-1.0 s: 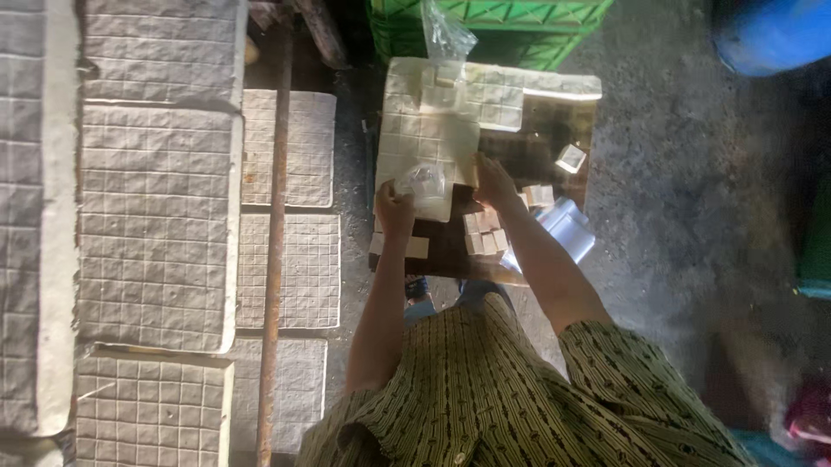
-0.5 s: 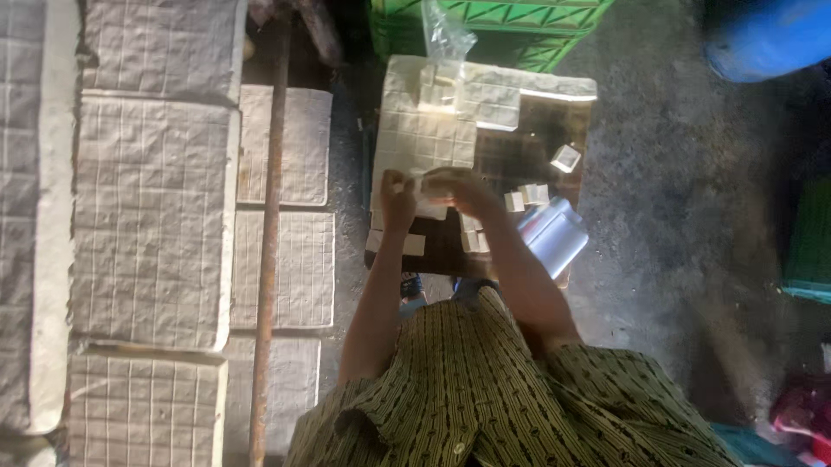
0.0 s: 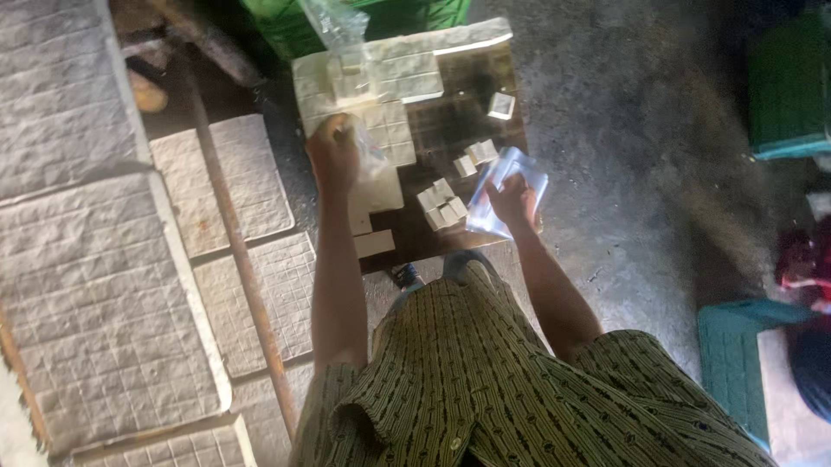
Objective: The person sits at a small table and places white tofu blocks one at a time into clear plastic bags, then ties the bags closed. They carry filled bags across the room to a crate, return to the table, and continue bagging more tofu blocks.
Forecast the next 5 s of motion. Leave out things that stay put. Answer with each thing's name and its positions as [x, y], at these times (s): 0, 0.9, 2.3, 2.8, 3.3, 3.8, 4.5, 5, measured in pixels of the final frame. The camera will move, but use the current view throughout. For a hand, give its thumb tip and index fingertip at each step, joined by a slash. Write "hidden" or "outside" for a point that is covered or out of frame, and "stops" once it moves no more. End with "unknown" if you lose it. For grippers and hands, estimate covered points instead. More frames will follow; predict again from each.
clear plastic bag of tofu: [366, 150] [337, 86] stops
clear plastic bag with red print: hidden [543, 205] [451, 189] [446, 189] [449, 210] [439, 204] [396, 218] [383, 229]
left hand: [340, 116]/[340, 112] [529, 243]/[519, 224] [413, 197]/[417, 192] [416, 219]/[416, 198] [439, 220]/[435, 199] [418, 206]/[408, 184] [375, 205]/[364, 201] [381, 233]/[362, 223]
right hand: [478, 185]/[491, 180] [549, 220]/[547, 224] [472, 182]/[468, 176] [459, 187]/[452, 150] [480, 203]/[478, 164] [467, 207]/[466, 174] [405, 217]/[401, 195] [430, 200]/[463, 161]

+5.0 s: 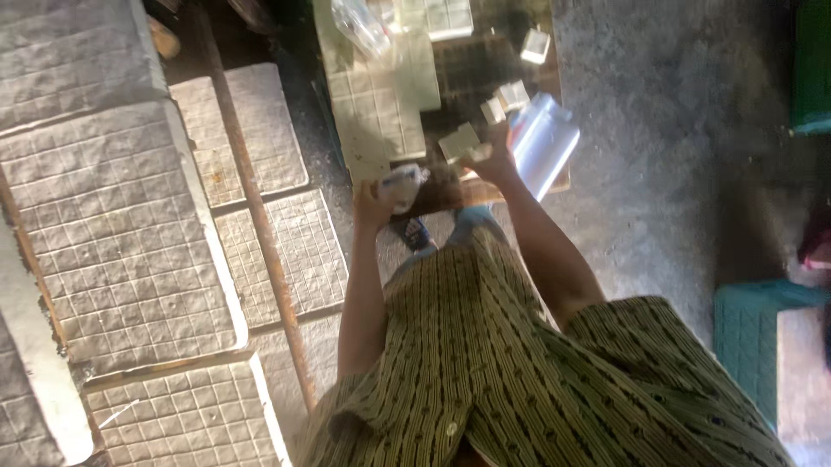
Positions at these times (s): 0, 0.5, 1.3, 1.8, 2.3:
clear plastic bag with red print: [401, 188] [385, 182] [351, 192] [299, 222] [315, 210]
bunch of white tofu cubes: [461, 143] [402, 168] hidden hidden hidden
short row of white tofu cubes: hidden hidden [391, 192] [366, 193] [361, 194]
left hand: [400, 192]/[380, 181] [380, 180]/[382, 184] [325, 193]/[330, 181] [273, 228]/[271, 214] [289, 215]/[289, 202]
right hand: [453, 161]/[490, 120] [387, 190]/[388, 178] [394, 161]/[386, 137] [380, 187]/[371, 173] [376, 207]/[364, 182]

